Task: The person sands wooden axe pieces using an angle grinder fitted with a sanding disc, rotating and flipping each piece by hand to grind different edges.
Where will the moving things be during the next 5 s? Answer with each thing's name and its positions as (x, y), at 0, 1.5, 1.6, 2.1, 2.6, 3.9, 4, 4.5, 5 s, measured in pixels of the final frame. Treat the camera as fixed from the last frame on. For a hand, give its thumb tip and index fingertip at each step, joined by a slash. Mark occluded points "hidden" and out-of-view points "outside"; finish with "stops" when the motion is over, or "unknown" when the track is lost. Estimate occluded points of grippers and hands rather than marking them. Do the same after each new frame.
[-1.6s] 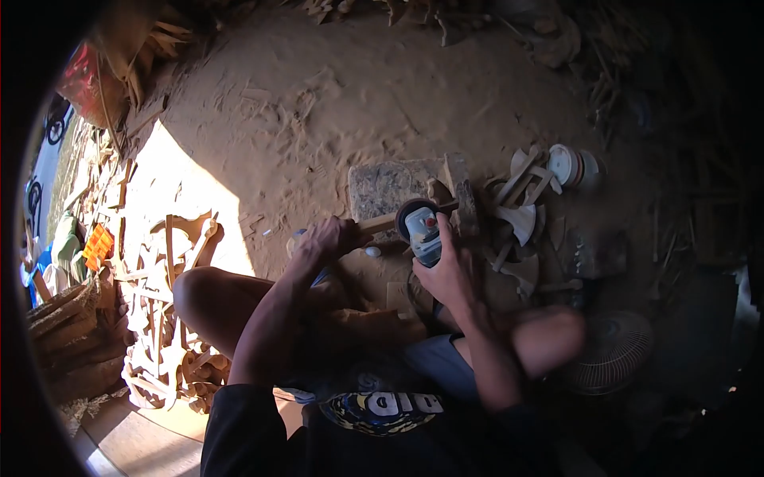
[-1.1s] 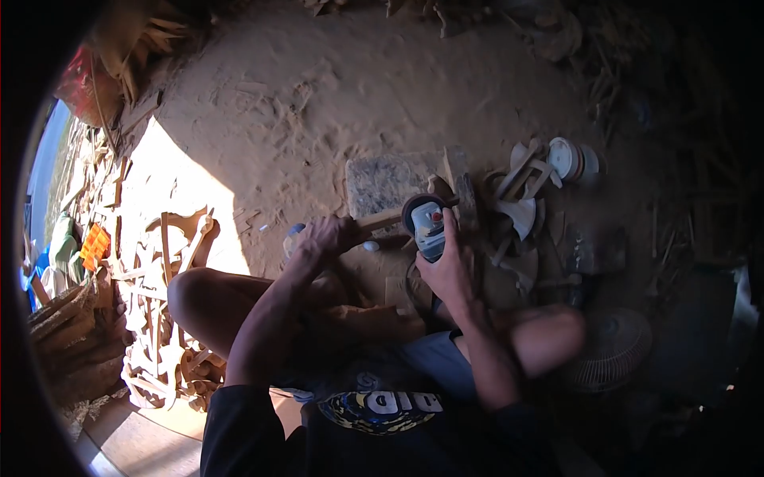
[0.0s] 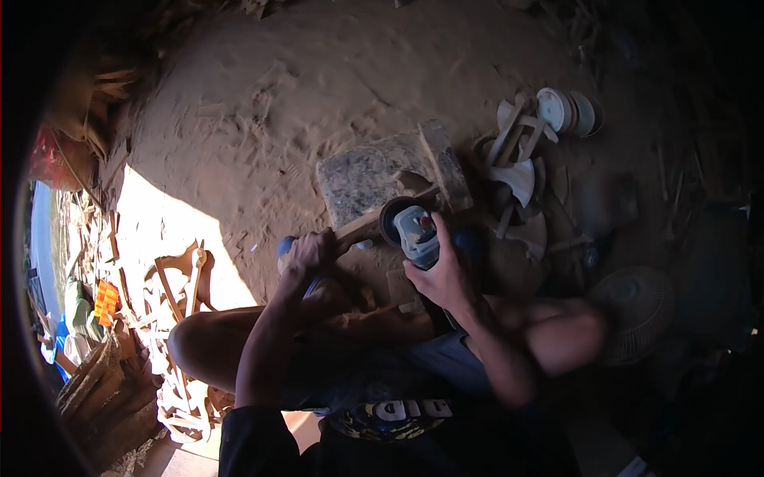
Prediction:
angle grinder with sanding disc: (421, 250) (413, 254) (411, 254) (430, 255) (444, 249) (450, 245) (455, 244) (480, 233) (501, 240)
wooden axe with knobbed handle: (364, 229) (362, 230) (362, 230) (369, 226) (374, 221) (372, 222) (373, 221) (377, 220) (373, 213)
right hand: (410, 261)/(436, 211) (404, 268)/(425, 218) (402, 268)/(423, 218) (417, 265)/(444, 218) (429, 259)/(459, 215) (436, 255)/(467, 211) (440, 256)/(472, 215) (460, 237)/(496, 205) (486, 234)/(522, 208)

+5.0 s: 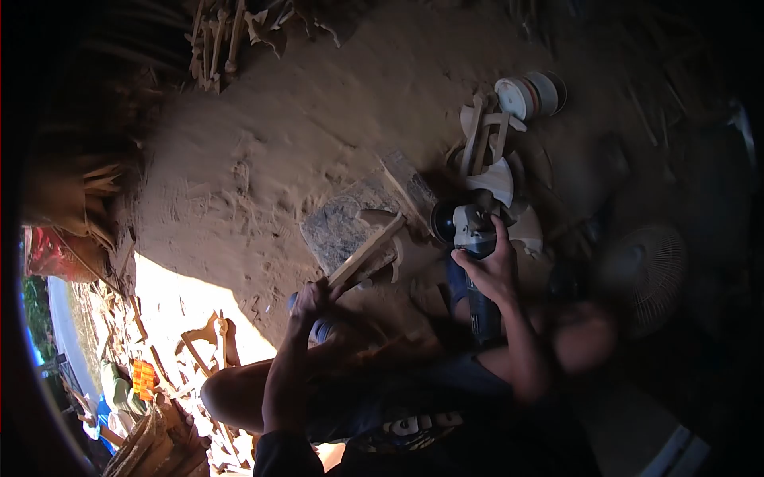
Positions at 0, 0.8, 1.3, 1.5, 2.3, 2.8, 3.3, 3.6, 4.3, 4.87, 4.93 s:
angle grinder with sanding disc: (476, 254) (511, 270) (398, 301) (387, 301) (436, 309) (419, 335) (533, 304) (605, 277) (632, 304) (604, 285) (597, 286)
wooden axe with knobbed handle: (362, 255) (340, 218) (349, 243) (353, 246) (296, 233) (292, 237) (293, 234) (328, 218) (499, 151) stops
left hand: (341, 291)/(325, 286) (327, 262)/(329, 254) (336, 279)/(336, 267) (339, 279)/(339, 268) (282, 272)/(277, 271) (284, 277)/(282, 277) (284, 283)/(277, 282) (332, 258)/(337, 247) (390, 222)/(377, 200) (280, 407)/(281, 407) (289, 409)/(291, 410)
right hand: (458, 253)/(491, 216) (491, 271)/(535, 212) (376, 315)/(389, 243) (367, 315)/(374, 245) (409, 312)/(424, 235) (394, 350)/(393, 277) (542, 289)/(545, 224) (646, 243)/(612, 241) (672, 284)/(651, 266) (635, 256)/(602, 249) (620, 253)/(586, 247)

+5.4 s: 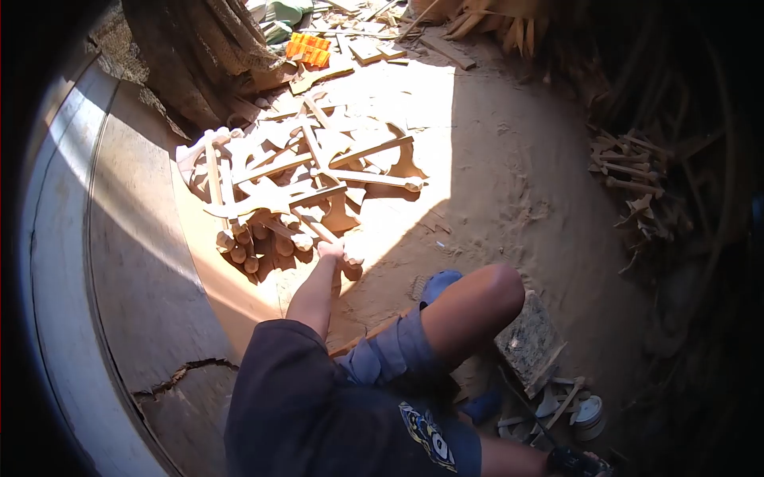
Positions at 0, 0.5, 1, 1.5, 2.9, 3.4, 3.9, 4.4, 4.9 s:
angle grinder with sanding disc: (579, 464) (576, 467) outside (595, 442) (536, 370) (547, 373) (550, 371) (553, 374) (557, 377)
wooden axe with knobbed handle: (318, 228) (325, 241) (646, 263) (533, 342) (514, 340) (519, 341) (523, 343) stops
left hand: (341, 238)/(335, 245) (337, 249)/(331, 253) (591, 306)/(577, 300) (487, 339)/(488, 333) (490, 327)/(486, 322) stops
right hand: (601, 458)/(593, 444) (601, 466)/(596, 452) outside/(593, 471) (599, 433)/(614, 437) (529, 371)/(557, 359) (540, 373)/(567, 363) (542, 373)/(570, 363) (547, 374)/(573, 366) (552, 376)/(577, 370)

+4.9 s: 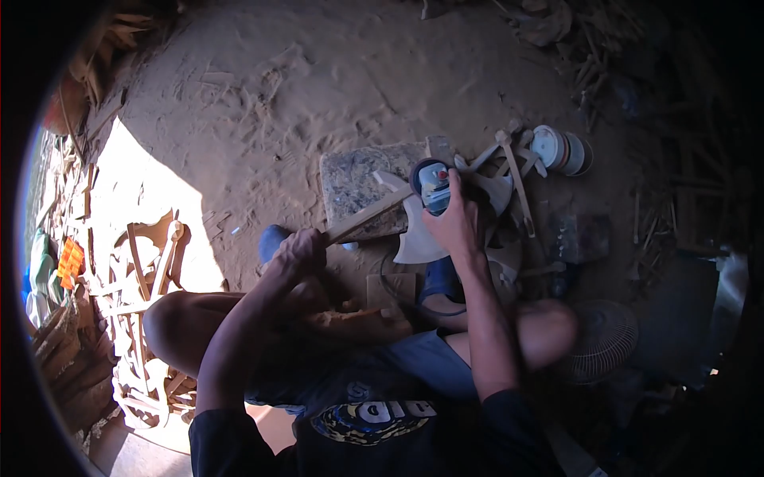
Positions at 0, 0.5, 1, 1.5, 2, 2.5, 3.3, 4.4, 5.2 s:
angle grinder with sanding disc: (438, 202) (458, 195) (430, 248) (390, 247) (408, 248) (412, 260) (417, 250) (432, 253) (456, 240)
wooden axe with knobbed handle: (370, 213) (372, 215) (367, 217) (355, 222) (363, 220) (363, 219) (357, 222) (363, 215) (366, 216)
right hand: (430, 209)/(453, 168) (447, 201)/(475, 165) (422, 260)/(444, 208) (387, 262)/(404, 208) (403, 260)/(426, 210) (400, 271)/(429, 223) (407, 262)/(440, 219) (424, 268)/(455, 226) (446, 254)/(480, 219)

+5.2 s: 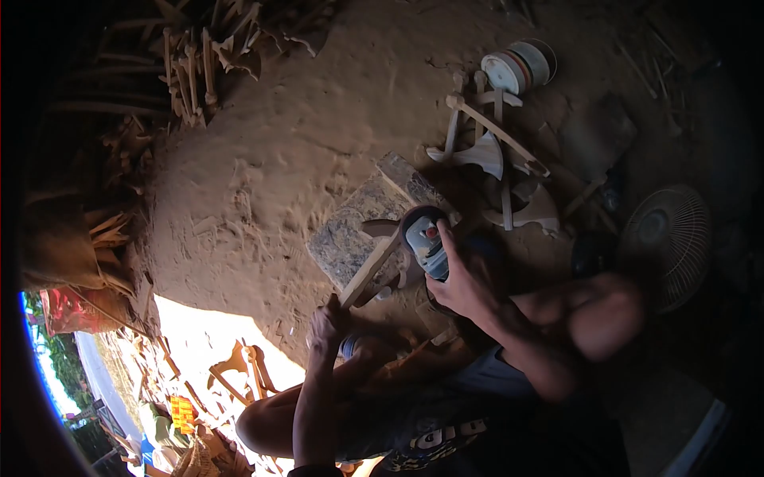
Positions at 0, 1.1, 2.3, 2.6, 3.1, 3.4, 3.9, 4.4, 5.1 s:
angle grinder with sanding disc: (434, 259) (460, 246) (450, 250) (493, 227) (424, 278) (393, 287) (383, 283) (391, 253) (396, 239)
wooden axe with knobbed handle: (370, 268) (348, 266) (343, 263) (298, 256) (353, 263) (351, 280) (348, 281) (354, 270) (356, 267)
left hand: (344, 307)/(338, 305) (329, 302)/(329, 296) (326, 302)/(328, 296) (288, 293)/(284, 281) (331, 304)/(335, 297) (334, 314)/(340, 303) stops
right hand: (434, 276)/(445, 223) (432, 255)/(465, 189) (421, 249)/(448, 186) (459, 219)/(508, 156) (407, 294)/(419, 226) (389, 305)/(386, 248) (383, 298)/(376, 245) (389, 263)/(384, 211) (389, 251)/(386, 199)

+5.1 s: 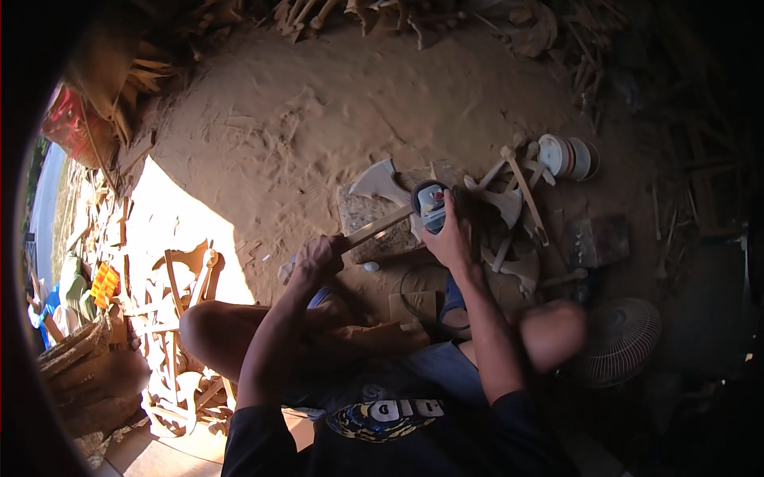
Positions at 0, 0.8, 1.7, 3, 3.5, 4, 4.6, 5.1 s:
angle grinder with sanding disc: (434, 219) (452, 215) (436, 228) (408, 245) (401, 240) (413, 250) (400, 252) (413, 245)
wooden axe with knobbed handle: (378, 227) (382, 223) (381, 232) (366, 222) (365, 222) (368, 220) (353, 232) (357, 227)
right hand: (423, 225)/(447, 186) (442, 223)/(469, 187) (425, 236)/(447, 198) (401, 259)/(416, 210) (395, 249)/(411, 203) (399, 261)/(427, 218) (392, 264)/(417, 221) (405, 257)/(431, 216)

